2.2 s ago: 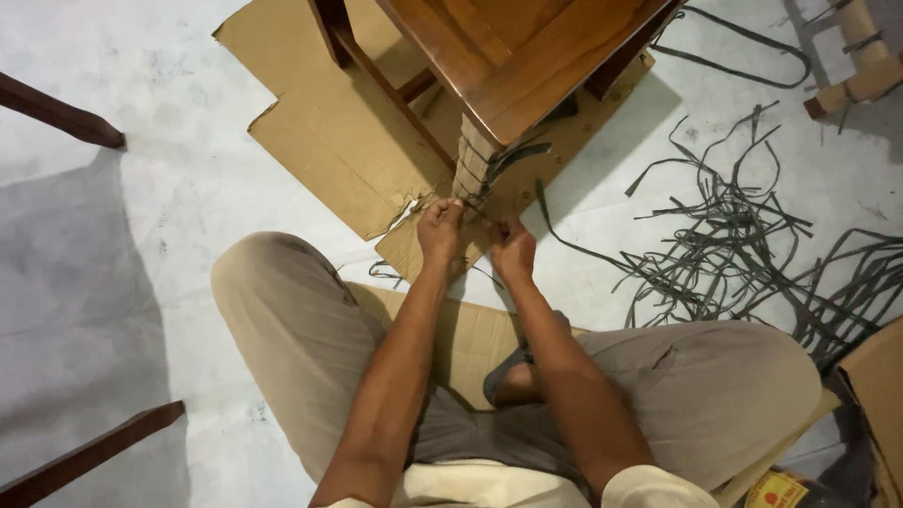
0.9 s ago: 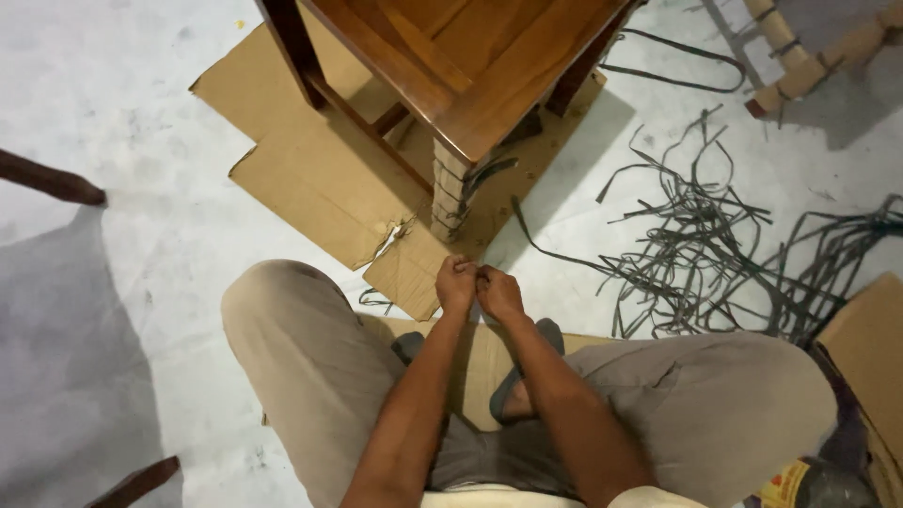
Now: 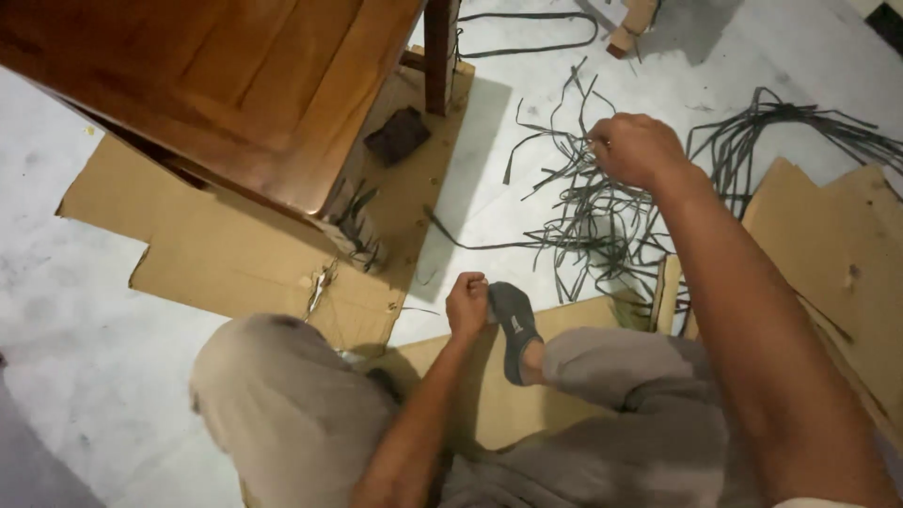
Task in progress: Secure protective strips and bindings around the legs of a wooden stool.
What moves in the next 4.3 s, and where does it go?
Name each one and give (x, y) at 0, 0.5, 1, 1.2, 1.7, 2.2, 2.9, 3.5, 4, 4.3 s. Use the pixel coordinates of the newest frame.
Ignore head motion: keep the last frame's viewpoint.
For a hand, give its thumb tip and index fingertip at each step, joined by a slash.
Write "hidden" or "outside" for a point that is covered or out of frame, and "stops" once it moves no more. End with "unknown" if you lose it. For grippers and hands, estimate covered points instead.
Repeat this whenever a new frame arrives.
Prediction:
dark binding cord: (526, 138) (526, 138) (536, 126) (524, 124) (453, 256) (459, 265) (416, 244) (413, 254) (388, 254) (386, 256)
left hand: (483, 281)/(480, 278) (476, 241)/(474, 228) (463, 284)/(464, 274) (474, 250)/(468, 253) (443, 245)/(446, 248) (447, 290)/(436, 298) (383, 241)/(379, 222) (384, 252)/(386, 245) (384, 276)/(386, 279) (384, 273)/(384, 277)
right hand: (598, 146)/(595, 141) (539, 177)/(537, 161) (518, 184)/(524, 175) (506, 200)/(506, 185) (467, 276)/(459, 276) (437, 218)/(433, 225) (428, 213)/(425, 219) (429, 234)/(419, 223) (435, 245)/(437, 244) (444, 249)/(447, 256)

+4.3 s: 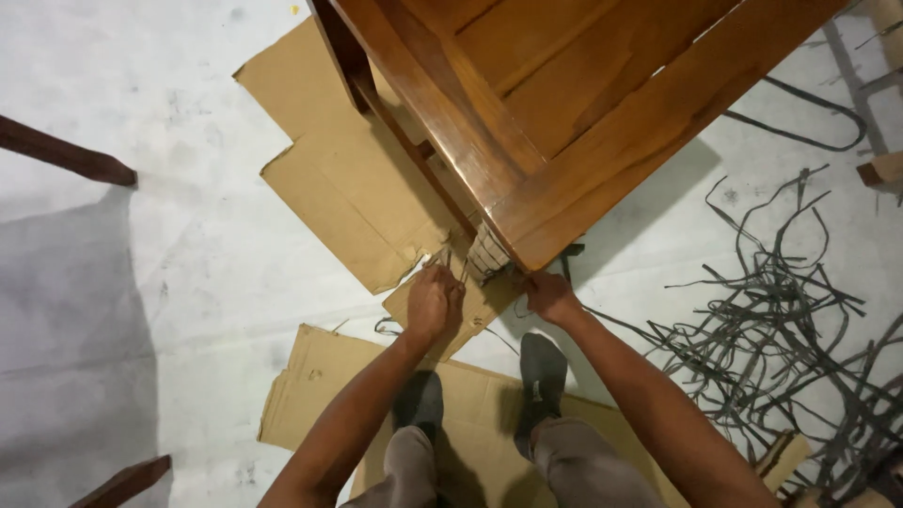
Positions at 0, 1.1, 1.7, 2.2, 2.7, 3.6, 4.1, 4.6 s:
dark binding cord: (470, 268) (486, 298) (488, 287) (489, 289) (484, 285) (488, 272) (484, 277) (488, 265)
left hand: (460, 285)/(457, 288) (487, 287)/(487, 290) (488, 289)/(489, 294) (487, 298)/(491, 297) (478, 290)/(481, 294) (478, 285)/(486, 272) (475, 278)/(469, 279) (465, 264)/(458, 268)
right hand: (523, 282)/(521, 288) (494, 310)/(498, 310) (499, 284)/(495, 276) (491, 279)/(496, 276) (490, 289)/(488, 284) (491, 277)/(492, 274) (493, 281)/(496, 274) (518, 267)/(529, 266)

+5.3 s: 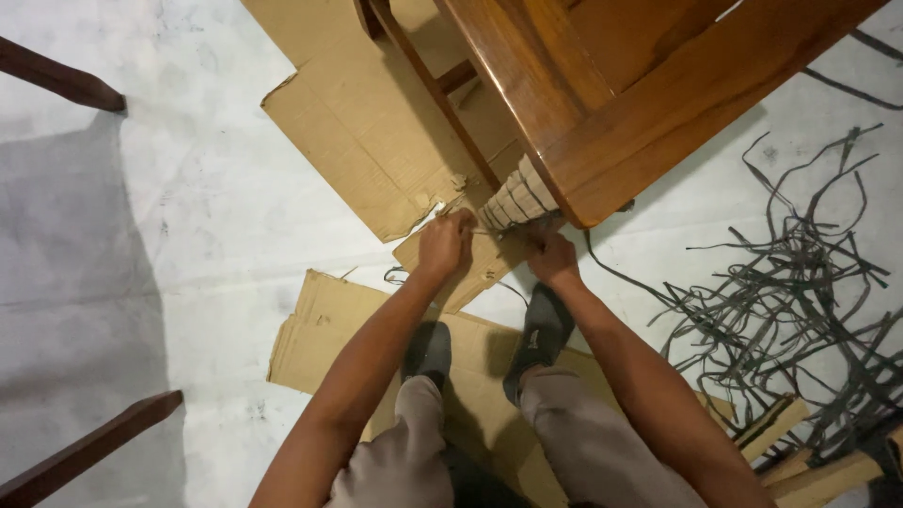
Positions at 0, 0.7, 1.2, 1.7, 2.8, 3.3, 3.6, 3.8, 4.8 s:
left hand: (470, 226)/(472, 224) (485, 254)/(489, 251) (491, 233)/(493, 236) (491, 232)/(497, 243) (491, 236)/(494, 237) (494, 242)/(490, 238) (493, 244)/(490, 238) (494, 244)/(488, 240) (485, 232)/(485, 227)
right hand: (529, 239)/(539, 234) (499, 251)/(498, 247) (498, 249)/(501, 244) (507, 240)/(501, 239) (502, 245)/(502, 241) (502, 247)/(503, 238) (502, 249)/(503, 240) (503, 246)/(504, 239) (528, 245)/(529, 232)

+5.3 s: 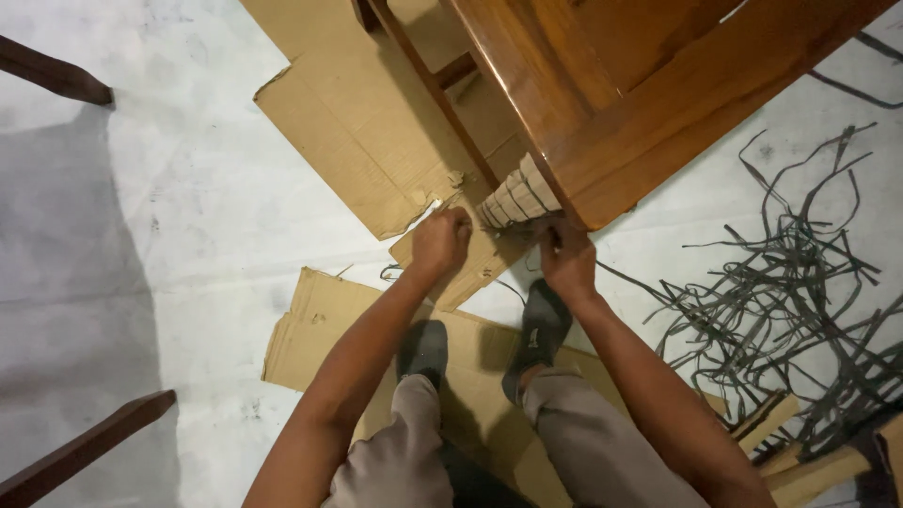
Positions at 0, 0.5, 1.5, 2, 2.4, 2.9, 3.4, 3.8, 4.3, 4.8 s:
wooden stool: (624, 78) (622, 60) outside outside outside outside (568, 26) (598, 50) (625, 83) (625, 83)
dark binding cord: (504, 231) (503, 233) (496, 234) (532, 203) (562, 211) (584, 221) (595, 221) (598, 239) (605, 209) hidden
folded cardboard strip: hidden hidden hidden (360, 120) (360, 120) (360, 120) (360, 120) (360, 120) (360, 120) (496, 123)
large torn cardboard sheet: (374, 138) (374, 138) (341, 161) (371, 171) (404, 187) (451, 237) (449, 249) (473, 258) (456, 247) (456, 247)
left hand: (467, 228)/(465, 226) (391, 96)/(362, 68) unknown
right hand: (541, 233)/(542, 228) (683, 185)/(699, 133) (687, 133)/(802, 12) (828, 36)/outside outside outside outside outside (740, 182)/(717, 161) (564, 255)/(550, 261)

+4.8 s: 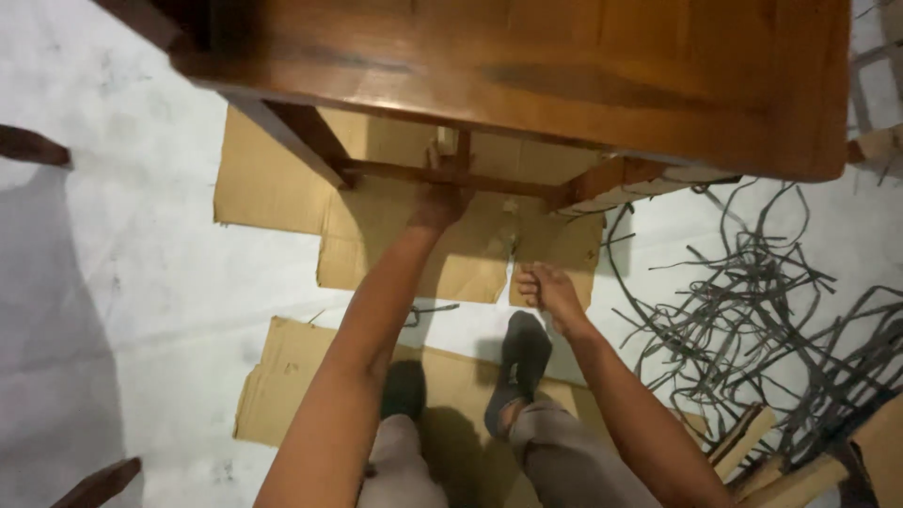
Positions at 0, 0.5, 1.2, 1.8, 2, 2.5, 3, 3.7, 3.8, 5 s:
folded cardboard strip: (447, 141) (438, 184) (487, 263) (453, 275) (450, 282) (454, 218) (459, 197) (461, 189) (463, 189) (482, 203)
left hand: (473, 186)/(462, 155) (438, 231)/(439, 230) (465, 358)/(467, 358) (423, 302)/(428, 279) (411, 283)/(429, 267) (398, 204)/(415, 173) (402, 189)/(416, 166) (420, 195)/(405, 179) (419, 194)/(406, 180) (426, 214)/(417, 188)
right hand: (535, 264)/(523, 271) (519, 266)/(507, 272) (479, 270)/(503, 253) (468, 285)/(473, 263) (476, 279)/(473, 249) (500, 233)/(499, 202) (515, 210)/(509, 188) (503, 205)/(516, 185) (504, 204)/(517, 187) (522, 216)/(530, 187)

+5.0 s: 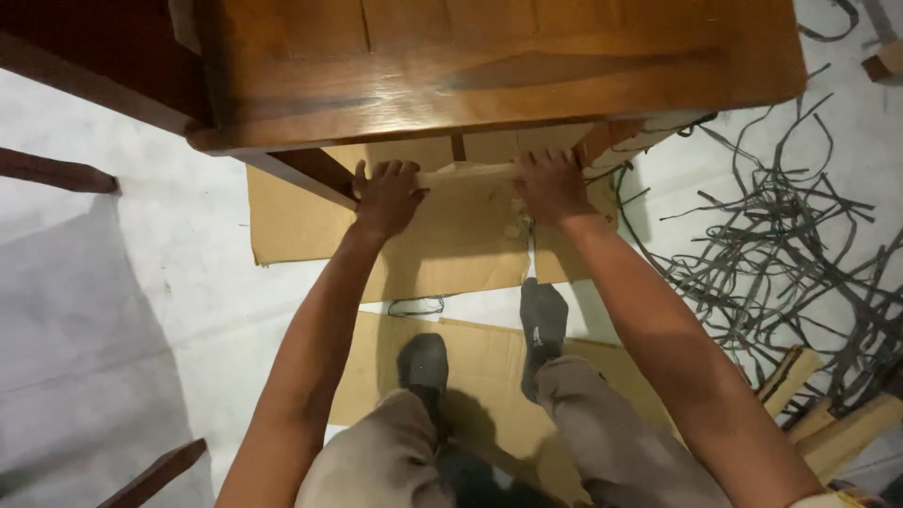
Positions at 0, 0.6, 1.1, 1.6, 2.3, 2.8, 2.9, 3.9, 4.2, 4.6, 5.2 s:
folded cardboard strip: (467, 175) (467, 175) (470, 183) (469, 185) (449, 184) (449, 184) (449, 184) (450, 179) stops
dark binding cord: hidden hidden hidden (693, 213) (654, 215) (559, 241) (556, 239) (540, 253) (534, 247) (535, 248) (545, 222)
left hand: (424, 192)/(414, 169) (422, 190)/(420, 166) (425, 203)/(419, 168) (428, 206)/(409, 166) (538, 265)/(537, 256) (509, 258)/(517, 260) (514, 265)/(520, 269) (533, 183)/(535, 158) (537, 162)/(530, 139) (546, 157)/(532, 137) (548, 154)/(535, 138)
right hand: (515, 184)/(519, 154) (519, 183)/(522, 158) (526, 202)/(525, 168) (639, 236)/(655, 220) (598, 258)/(605, 241) (533, 277)/(522, 276) (545, 259)/(527, 262) (543, 186)/(533, 188) (541, 185)/(540, 186) (540, 185)/(541, 183) (559, 189)/(548, 192)

